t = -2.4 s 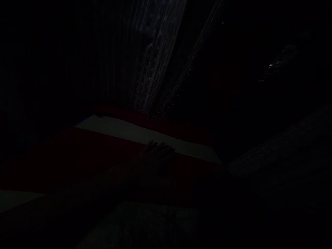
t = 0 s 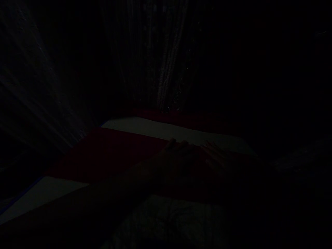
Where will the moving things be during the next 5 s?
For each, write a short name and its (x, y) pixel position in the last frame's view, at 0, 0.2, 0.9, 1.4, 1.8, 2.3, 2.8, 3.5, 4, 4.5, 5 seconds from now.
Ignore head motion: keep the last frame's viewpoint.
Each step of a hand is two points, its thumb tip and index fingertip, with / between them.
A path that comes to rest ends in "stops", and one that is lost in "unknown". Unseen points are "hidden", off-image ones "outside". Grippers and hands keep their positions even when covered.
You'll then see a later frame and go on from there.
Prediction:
right hand: (211, 163)/(202, 147) (220, 162)/(212, 155) (217, 160)/(209, 144) (214, 162)/(204, 147) (209, 161)/(203, 148) (214, 164)/(204, 152) (216, 162)/(207, 148) (215, 163)/(205, 147) (218, 171)/(207, 159) (218, 170)/(207, 161) (218, 163)/(209, 154)

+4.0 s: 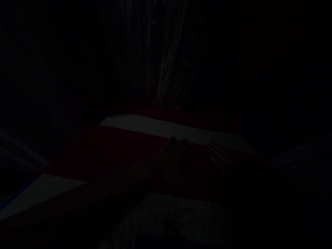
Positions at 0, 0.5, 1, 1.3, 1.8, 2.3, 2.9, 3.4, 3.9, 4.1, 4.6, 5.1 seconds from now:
right hand: (217, 169)/(206, 156) (217, 167)/(207, 159) (218, 161)/(208, 152) (215, 159)/(207, 148) (217, 162)/(207, 151) (211, 158)/(205, 144) (209, 162)/(202, 147) unknown

